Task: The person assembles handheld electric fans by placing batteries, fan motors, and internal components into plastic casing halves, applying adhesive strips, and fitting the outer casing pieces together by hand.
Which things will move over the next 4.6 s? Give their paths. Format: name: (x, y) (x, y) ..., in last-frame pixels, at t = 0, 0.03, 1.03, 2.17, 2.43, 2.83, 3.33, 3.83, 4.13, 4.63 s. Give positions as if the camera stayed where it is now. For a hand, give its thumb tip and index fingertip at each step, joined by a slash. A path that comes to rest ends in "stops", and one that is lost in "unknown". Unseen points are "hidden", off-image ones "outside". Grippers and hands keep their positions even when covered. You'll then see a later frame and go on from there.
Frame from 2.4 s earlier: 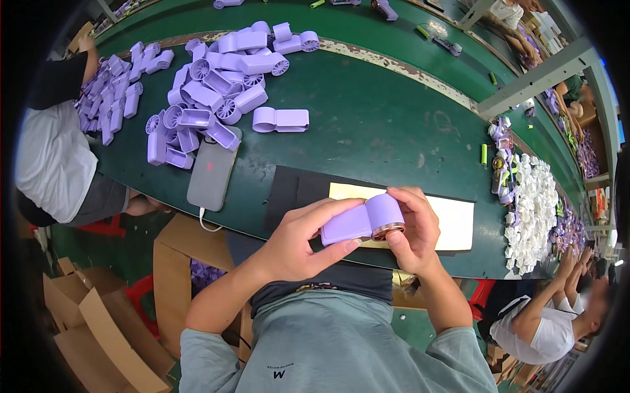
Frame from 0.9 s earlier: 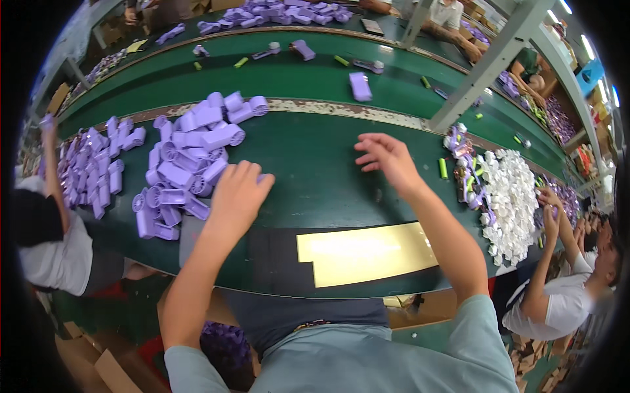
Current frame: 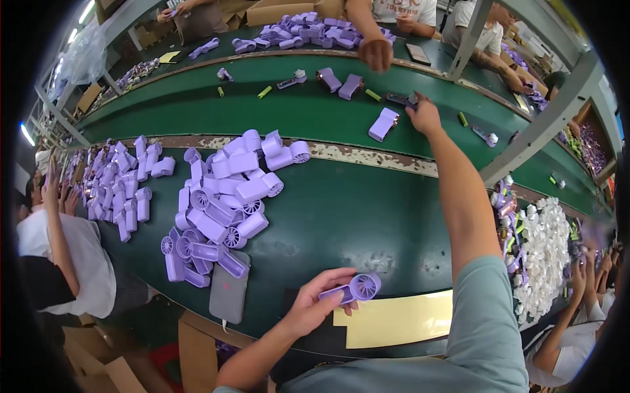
purple fan casing half: (352, 290) (348, 289) (349, 335) (311, 315) (314, 294) (330, 297) (337, 310) (336, 304) (338, 306) (327, 322)
fan motor panel with wired battery: (404, 99) (396, 100) (358, 371) (263, 345) (267, 311) (281, 308) (289, 318) (292, 314) (294, 313) (290, 326)
black adhesive foam pad: hidden hidden hidden hidden (334, 326) (360, 320) (361, 311) (362, 324) (361, 325) (336, 318)
left hand: (338, 291)/(351, 269) (337, 291)/(352, 269) (332, 311)/(365, 297) (320, 308)/(339, 308) (321, 289)/(332, 281) (336, 294)/(343, 282) (339, 303)/(345, 303) (337, 300)/(348, 293) (339, 299)/(345, 287) (330, 311)/(346, 299)
right hand: (403, 108)/(411, 95) (402, 106)/(410, 93) (410, 300)/(387, 298) (383, 295)/(379, 286) (340, 331)/(335, 323) (372, 318)/(371, 309) (379, 317)/(368, 313) (373, 320)/(375, 311) (362, 331)/(367, 317) (351, 322)/(342, 315)

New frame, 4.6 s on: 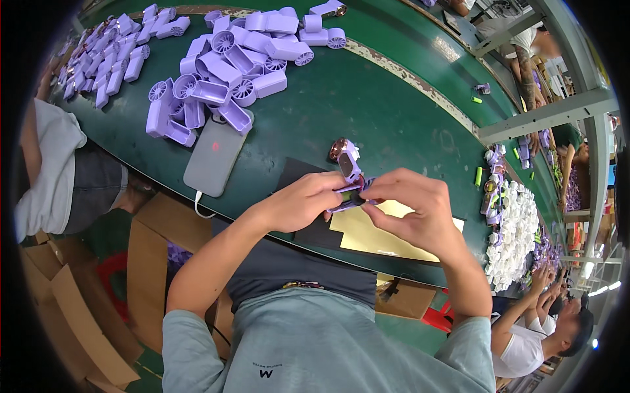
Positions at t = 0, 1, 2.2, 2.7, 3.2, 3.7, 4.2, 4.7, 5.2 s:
purple fan casing half: (350, 197) (386, 204) (399, 224) (415, 226) (392, 238) (419, 223) (423, 227) (453, 223) (450, 233)
fan motor panel with wired battery: (346, 160) (376, 174) (394, 203) (408, 222) (408, 232) (412, 241) (415, 245) (439, 240) (441, 217)
left hand: (342, 195)/(359, 189) (351, 202)/(378, 187) (364, 227)/(360, 205) (379, 236)/(381, 198) (399, 241)/(389, 210) (389, 244)/(384, 199) (392, 249)/(368, 221) (397, 240)/(388, 203) (379, 193)/(380, 227)
right hand: (372, 208)/(368, 193) (417, 149)/(406, 136) (387, 218)/(382, 191) (395, 193)/(378, 186) (401, 199)/(369, 207) (417, 189)/(390, 183) (420, 186)/(391, 202) (431, 190)/(400, 197) (408, 226)/(405, 205)

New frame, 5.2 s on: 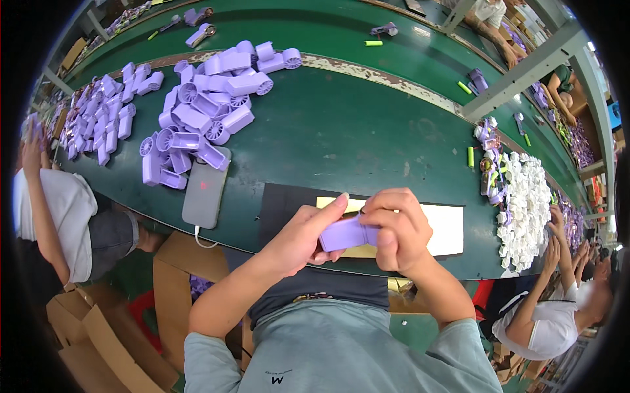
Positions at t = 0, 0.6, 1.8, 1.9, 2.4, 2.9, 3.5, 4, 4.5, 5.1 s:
purple fan casing half: (348, 235) (379, 242) (367, 157) (371, 107) (349, 43) stops
fan motor panel with wired battery: (354, 218) (379, 225) (383, 150) (385, 112) (357, 51) stops
purple fan casing half: hidden hidden hidden hidden (286, 82) (305, 165) (327, 184) (332, 190) (338, 194) (327, 178)
fan motor panel with wired battery: (474, 88) (474, 88) (474, 88) (474, 88) (445, 76) (432, 82) (381, 65) (353, 55) (351, 55) (379, 86)
left hand: (343, 200)/(356, 232) (370, 251)/(372, 223) (344, 168)/(335, 115) (296, 110)/(288, 70) (274, 95)/(279, 76) (324, 194)/(321, 155) (316, 178)/(331, 167) (327, 190)/(337, 175) (334, 197)/(341, 176) (293, 155)/(342, 165)
right hand: (372, 227)/(367, 207) (417, 208)/(388, 214) (393, 134)/(386, 137) (400, 97)/(397, 104) (449, 77)/(460, 78) (430, 83)/(440, 78) (343, 99)/(359, 73) (345, 76)/(357, 53) (355, 61)/(352, 46) (398, 89)/(385, 48)

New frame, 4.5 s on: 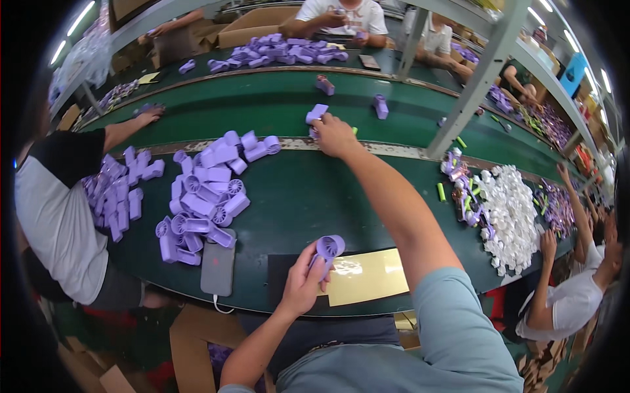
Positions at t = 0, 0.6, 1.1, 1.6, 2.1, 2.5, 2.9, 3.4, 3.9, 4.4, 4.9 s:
purple fan casing half: (326, 255) (313, 245) (332, 290) (335, 287) (343, 296) (300, 254) (311, 254) (318, 258) (318, 260) (307, 272) (306, 272)
fan motor panel with wired battery: (316, 132) (333, 169) (351, 254) (348, 254) (344, 261) (275, 246) (282, 248) (289, 247) (292, 247) (294, 247) (303, 246)
black adhesive foam pad: hidden hidden hidden hidden hidden hidden (325, 307) (339, 279) (324, 276) (306, 274) (302, 273)
left hand: (323, 258)/(325, 241) (283, 231)/(323, 232) (321, 280)/(346, 273) (329, 300)/(331, 275) (331, 307)/(341, 287) (294, 267)/(309, 261) (304, 268)/(304, 243) (304, 268)/(315, 254) (305, 278)/(318, 269) (305, 277)/(318, 268) (307, 275)/(320, 260)
right hand: (321, 136)/(315, 123) (345, 170)/(332, 136) (375, 251)/(363, 246) (367, 248)/(357, 250) (358, 256)/(349, 259) (340, 280)/(336, 270) (334, 305)/(330, 297) (344, 288)/(345, 270) (337, 278)/(332, 269) (323, 276)/(310, 272) (318, 272)/(313, 269)

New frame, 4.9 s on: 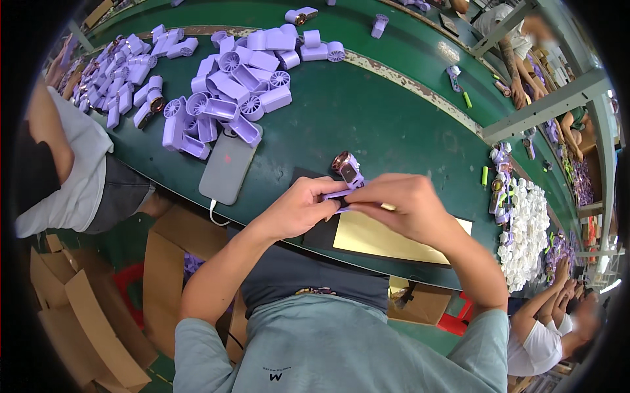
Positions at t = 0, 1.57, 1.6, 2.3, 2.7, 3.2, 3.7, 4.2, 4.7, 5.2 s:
purple fan casing half: (338, 200) (364, 221) (363, 221) (365, 218) (360, 222) (354, 216) (365, 216) (373, 210) (377, 226) (382, 231)
fan motor panel with wired battery: (348, 169) (367, 202) (366, 202) (372, 199) (368, 203) (362, 195) (372, 196) (377, 221) (378, 242) (383, 248)
left hand: (339, 205)/(359, 192) (366, 226)/(361, 204) (366, 225)/(361, 204) (368, 222)/(362, 197) (362, 226)/(360, 202) (361, 204)/(361, 192) (375, 218)/(370, 193) (370, 227)/(374, 204) (383, 247)/(384, 210) (386, 247)/(387, 213)
right hand: (360, 206)/(357, 201) (388, 218)/(389, 195) (388, 218)/(388, 195) (394, 219)/(392, 194) (391, 222)/(391, 199) (379, 219)/(384, 195) (394, 213)/(396, 192) (405, 190)/(390, 181) (404, 196)/(395, 205) (410, 195)/(397, 209)

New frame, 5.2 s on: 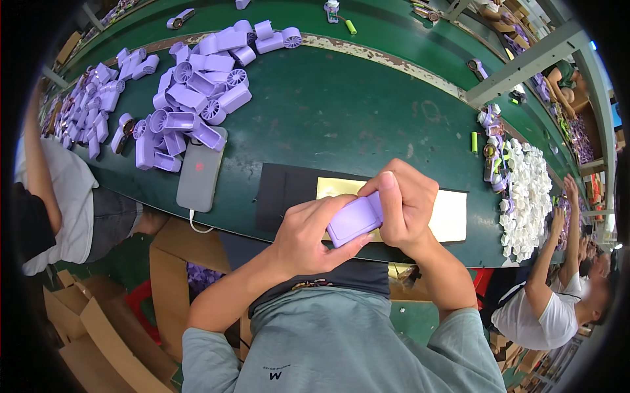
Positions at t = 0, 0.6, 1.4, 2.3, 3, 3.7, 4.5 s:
purple fan casing half: (356, 218) (358, 216) (355, 201) (421, 208) (521, 229) (484, 108) (558, 120)
fan motor panel with wired battery: (360, 237) (358, 233) (365, 180) (444, 184) (518, 210) (482, 114) (552, 106)
left hand: (366, 235)/(360, 198) (368, 243)/(334, 225) (347, 185)/(351, 210) (377, 236)/(370, 201) (340, 210)/(351, 187) (256, 96)/(256, 60) unknown
right hand: (381, 175)/(371, 192) (395, 165)/(371, 191) (414, 156)/(381, 156) (412, 187)/(392, 194) (364, 218)/(373, 170) (401, 88)/(396, 94) (486, 172)/(502, 168)

